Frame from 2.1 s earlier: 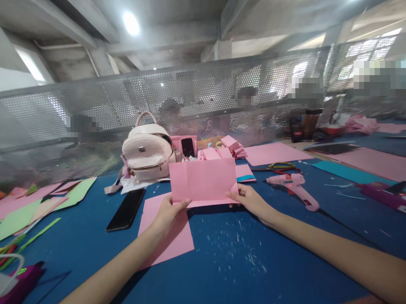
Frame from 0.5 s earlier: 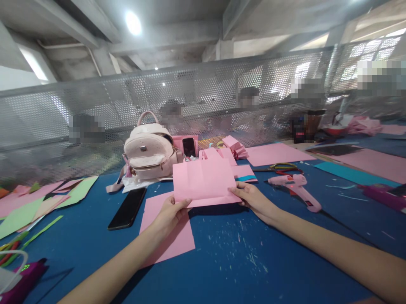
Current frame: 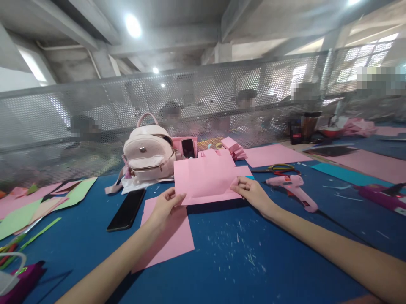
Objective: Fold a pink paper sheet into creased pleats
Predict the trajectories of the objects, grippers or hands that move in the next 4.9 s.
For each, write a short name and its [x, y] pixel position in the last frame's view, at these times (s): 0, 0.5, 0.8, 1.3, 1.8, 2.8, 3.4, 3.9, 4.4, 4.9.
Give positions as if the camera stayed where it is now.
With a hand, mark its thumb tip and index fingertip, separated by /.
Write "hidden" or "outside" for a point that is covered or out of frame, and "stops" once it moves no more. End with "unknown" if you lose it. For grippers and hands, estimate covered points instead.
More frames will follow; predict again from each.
creased pink paper sheet: [206, 183] [205, 189] [203, 198] [202, 198] [203, 200] [226, 218] [229, 218] [226, 222] [224, 231] [230, 241]
left hand: [183, 190]/[184, 188] [181, 189]/[174, 176] [181, 190]/[177, 179] [180, 189]/[178, 185] [190, 198]/[190, 195] [209, 240]/[222, 235] [210, 259]/[219, 229] [194, 211]/[198, 206] [193, 218]/[202, 215] [184, 222]/[205, 219]
right hand: [229, 185]/[234, 189] [226, 191]/[233, 193] [225, 198]/[229, 197] [225, 198]/[229, 197] [226, 192]/[231, 193] [235, 177]/[230, 178] [235, 178]/[236, 182] [232, 185]/[233, 184] [237, 208]/[231, 210] [239, 208]/[222, 214]

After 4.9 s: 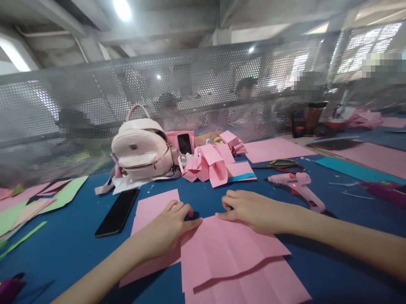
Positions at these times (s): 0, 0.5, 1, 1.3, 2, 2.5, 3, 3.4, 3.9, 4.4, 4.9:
creased pink paper sheet: [230, 249] [228, 254] [232, 256] [230, 255] [222, 248] [234, 255] [234, 258] [234, 258] [219, 255] [210, 256] [212, 254]
left hand: [178, 228]/[202, 223] [170, 232]/[195, 224] [160, 241]/[183, 233] [168, 231]/[181, 237] [203, 214]/[207, 218] [182, 223]/[176, 231] [197, 226]/[201, 237] [205, 225]/[197, 236] [189, 226]/[182, 234] [181, 231]/[173, 237] [187, 220]/[181, 225]
right hand: [240, 211]/[220, 217] [237, 214]/[220, 217] [264, 211]/[259, 220] [248, 209]/[247, 215] [216, 212]/[212, 215] [226, 211]/[226, 216] [224, 216]/[221, 221] [213, 222]/[208, 225] [230, 214]/[230, 218] [242, 205]/[246, 210] [246, 236]/[224, 221]

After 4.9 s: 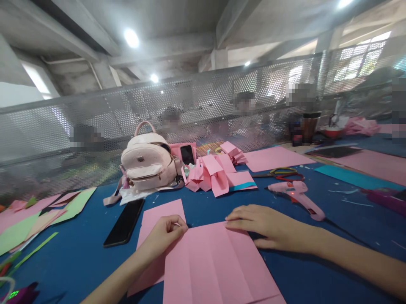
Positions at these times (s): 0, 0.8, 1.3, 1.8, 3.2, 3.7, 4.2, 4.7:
creased pink paper sheet: [214, 261] [212, 265] [210, 267] [218, 251] [228, 233] [226, 233] [229, 240] [205, 231]
left hand: [190, 228]/[185, 233] [174, 247]/[186, 225] [162, 272]/[189, 240] [185, 244]/[193, 230] [198, 220]/[193, 216] [194, 208]/[186, 213] [206, 204]/[200, 199] [175, 191]/[170, 196]
right hand: [246, 243]/[226, 229] [252, 254]/[232, 236] [249, 250]/[232, 238] [235, 217]/[227, 220] [239, 185]/[237, 188] [240, 182]/[237, 167] [205, 196]/[206, 194] [210, 184]/[217, 184]

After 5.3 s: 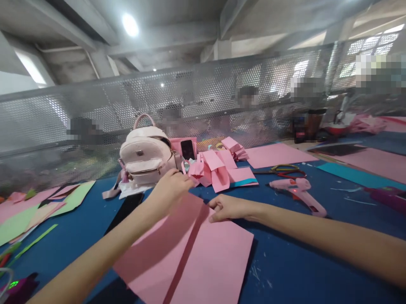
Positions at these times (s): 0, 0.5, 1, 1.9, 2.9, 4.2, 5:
creased pink paper sheet: [189, 249] [203, 233] [201, 214] [200, 219] [201, 216] stops
left hand: [190, 192]/[198, 197] [182, 245]/[202, 231] [169, 211]/[156, 196] [180, 211]/[176, 214] [215, 231]/[219, 223] [215, 235]/[217, 222] [215, 236]/[217, 222]
right hand: [209, 224]/[214, 219] [227, 224]/[227, 222] [225, 210]/[225, 213] [223, 218]/[227, 217] [225, 218]/[231, 215] [224, 219]/[231, 224] [228, 231]/[237, 228]

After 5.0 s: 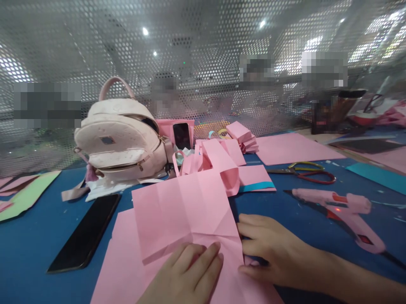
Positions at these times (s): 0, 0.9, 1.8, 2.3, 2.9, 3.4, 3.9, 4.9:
creased pink paper sheet: [193, 240] [194, 244] [193, 248] [193, 248] [194, 248] [193, 246] [193, 245] [195, 242]
left hand: [219, 287]/[221, 254] [207, 281]/[222, 258] [204, 285]/[224, 263] [202, 286]/[225, 266] [207, 284]/[223, 262] [200, 284]/[225, 257] [203, 263]/[220, 250] [205, 277]/[224, 251]
right hand: [237, 269]/[252, 265] [252, 301]/[256, 273] [237, 266]/[250, 279] [237, 267]/[249, 280] [234, 261]/[245, 276] [242, 276]/[242, 279] [241, 268]/[249, 272] [242, 246]/[249, 262]

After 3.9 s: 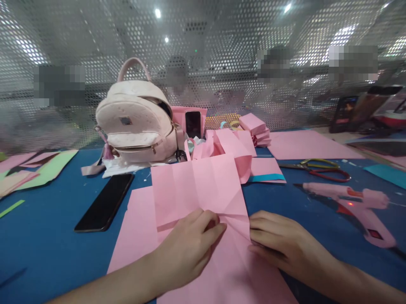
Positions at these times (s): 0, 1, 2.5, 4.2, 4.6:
left hand: [213, 237]/[229, 229] [214, 249]/[233, 230] [233, 278]/[231, 246] [226, 264]/[231, 249] [227, 264]/[235, 250]
right hand: [249, 245]/[255, 250] [251, 227]/[256, 241] [253, 248]/[258, 254] [245, 252]/[254, 260] [245, 249]/[248, 260]

